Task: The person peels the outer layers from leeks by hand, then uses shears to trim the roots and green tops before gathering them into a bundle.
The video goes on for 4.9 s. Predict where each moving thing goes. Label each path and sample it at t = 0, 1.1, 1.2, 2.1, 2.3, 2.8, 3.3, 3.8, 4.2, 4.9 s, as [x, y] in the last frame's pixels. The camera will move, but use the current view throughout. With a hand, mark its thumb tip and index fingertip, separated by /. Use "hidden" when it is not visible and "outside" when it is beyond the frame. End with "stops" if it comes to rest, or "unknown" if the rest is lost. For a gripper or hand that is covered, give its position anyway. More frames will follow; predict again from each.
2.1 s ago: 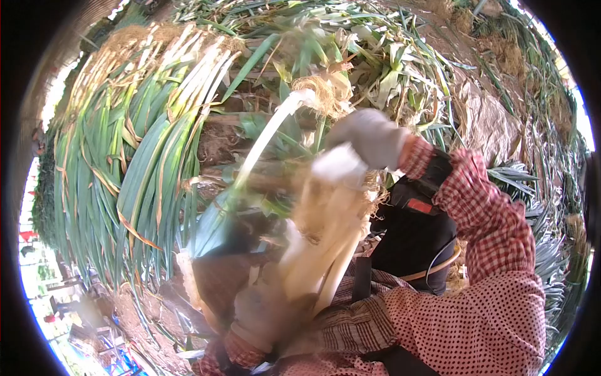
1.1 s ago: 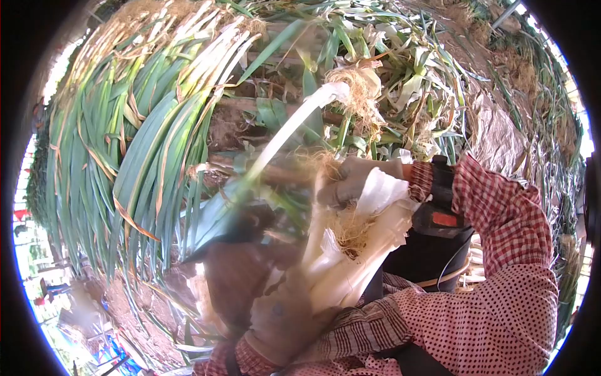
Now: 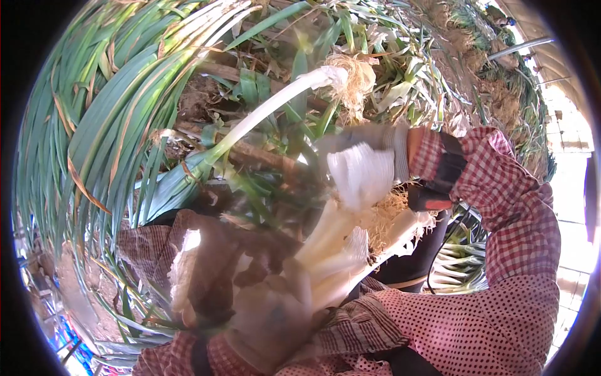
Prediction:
bunch of peeled leeks: [331, 263] [328, 264] [328, 265] [327, 263] [322, 263] [327, 266] [323, 263] [326, 260] [327, 260] [308, 248]
left hand: [333, 313]/[285, 264] [325, 307]/[281, 265] [325, 306]/[282, 270] [328, 301]/[280, 267] [327, 302]/[276, 264] [330, 310]/[276, 261] [329, 308]/[274, 259] [329, 305]/[278, 256] [331, 308]/[280, 257] [301, 302]/[258, 256]
right hand: [349, 164]/[348, 159] [358, 203]/[357, 195] [358, 208]/[355, 200] [342, 193]/[343, 186] [353, 141]/[352, 133] [344, 197]/[341, 181] [327, 179]/[338, 171] [358, 140]/[360, 132] [351, 186]/[351, 174] [389, 125]/[382, 114]

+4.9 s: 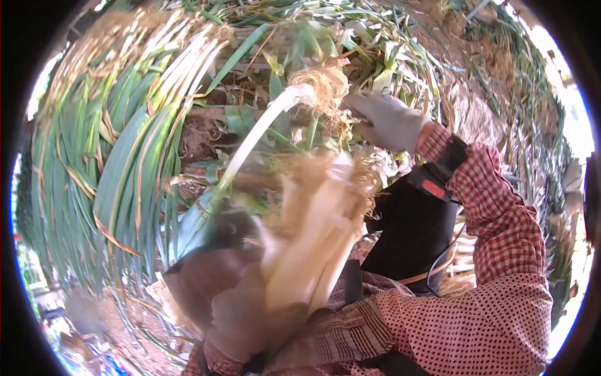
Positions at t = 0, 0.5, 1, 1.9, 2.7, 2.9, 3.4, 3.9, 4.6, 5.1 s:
bunch of peeled leeks: [302, 258] [286, 289] [269, 284] [241, 299] [237, 314] [233, 312] [244, 305] [257, 304] [249, 316] [245, 311]
left hand: [302, 307]/[261, 271] [271, 309]/[240, 287] [261, 318]/[235, 296] [225, 347]/[196, 306] [221, 350]/[210, 305] [231, 351]/[215, 309] [236, 337]/[216, 295] [244, 323]/[228, 295] [228, 348]/[205, 302] [233, 347]/[213, 301]
right hand: [359, 124]/[351, 115] [288, 229]/[291, 209] [305, 225]/[306, 214] [343, 98]/[347, 98] [219, 250]/[220, 224] [212, 247]/[220, 232] [242, 231]/[240, 216] [261, 225]/[262, 209] [279, 253]/[276, 229] [321, 127]/[313, 130]

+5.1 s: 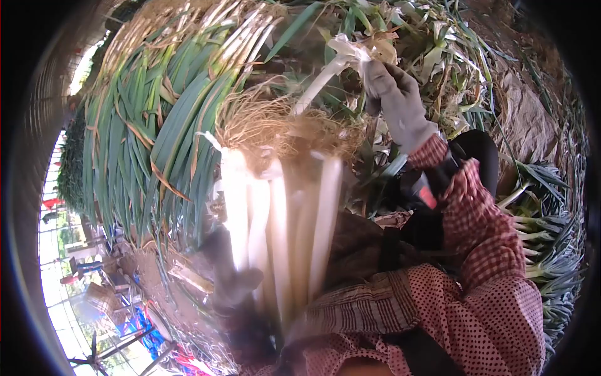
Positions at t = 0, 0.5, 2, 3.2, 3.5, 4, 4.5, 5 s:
bunch of peeled leeks: [279, 244] [299, 257] [292, 239] [300, 236] [362, 247] [334, 294] [346, 301] [348, 295]
withered leek leaf: hidden hidden hidden hidden [249, 223] [282, 209] [204, 203] [233, 26]
left hand: [258, 273]/[251, 235] [274, 270]/[267, 227] [271, 267]/[260, 224] [281, 270]/[273, 234] [357, 267]/[334, 235] [397, 305]/[397, 276] [419, 310]/[418, 291] [415, 306]/[415, 289]
right hand: [363, 76]/[357, 80] [344, 223]/[347, 210] [303, 178]/[311, 171] [368, 124]/[374, 117] [353, 107]/[355, 94] [294, 182]/[289, 170] [248, 279]/[270, 256] [250, 59]/[269, 45]

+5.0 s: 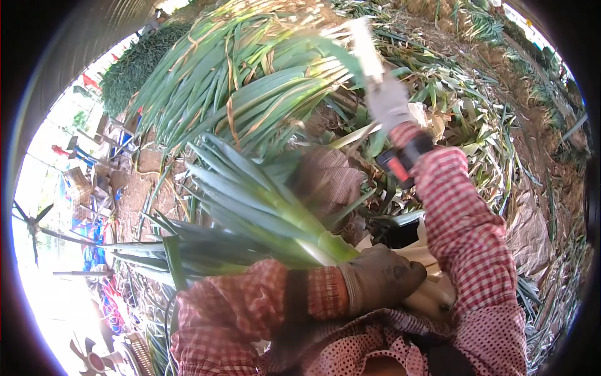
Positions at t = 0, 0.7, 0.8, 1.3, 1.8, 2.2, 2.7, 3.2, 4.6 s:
bunch of peeled leeks: [347, 258] [347, 271] [341, 269] [337, 270] [340, 317] [434, 196] [419, 174] [433, 152] outside
left hand: [398, 289]/[402, 274] [397, 303]/[405, 282] [396, 303]/[406, 282] outside/[249, 373] [256, 306]/[260, 290] [312, 19]/[333, 33] [383, 157]/[401, 171] [419, 67]/[416, 73] [331, 127]/[327, 120]
right hand: [365, 76]/[376, 76] [355, 160]/[360, 159] [356, 162]/[365, 161] [357, 263]/[339, 257] [374, 369]/[329, 298] [504, 250]/[445, 208] [453, 188]/[430, 191] [464, 166]/[449, 144] [498, 354]/[504, 358]

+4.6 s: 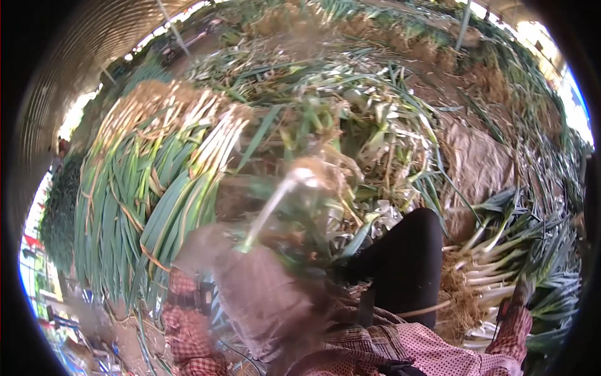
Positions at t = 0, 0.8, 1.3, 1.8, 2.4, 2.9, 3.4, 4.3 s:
single leek: [258, 226] [271, 208] [274, 247] [237, 243] hidden [507, 278] [518, 239] hidden
left hand: [230, 241]/[225, 233] [272, 218]/[261, 206] [280, 272]/[262, 261] [229, 272]/[221, 261] [530, 232]/[536, 213] [335, 235]/[332, 226] [298, 250]/[296, 243] [186, 181]/[172, 180]
right hand: [521, 274]/[529, 271] [297, 166]/[297, 164] [365, 162]/[363, 157] [400, 186]/[405, 158] [562, 287]/[560, 283] [485, 282]/[498, 281] [501, 247]/[502, 251] [298, 184]/[301, 167]

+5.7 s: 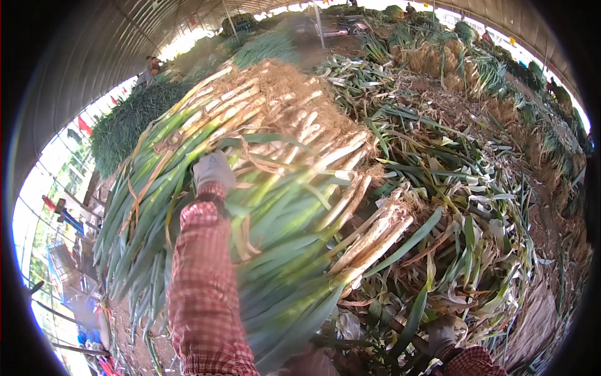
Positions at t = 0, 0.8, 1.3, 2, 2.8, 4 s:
bunch of unpeeled leeks: [310, 291] [310, 291] [310, 291] [348, 310] [345, 352] [345, 352]
left hand: [228, 176]/[220, 164] [212, 161]/[189, 133] [228, 192]/[221, 185] [393, 338]/[365, 317] outside unknown
right hand: [414, 342]/[423, 332] [414, 342]/[425, 331] [417, 337]/[428, 325] [467, 320]/[474, 304] outside outside

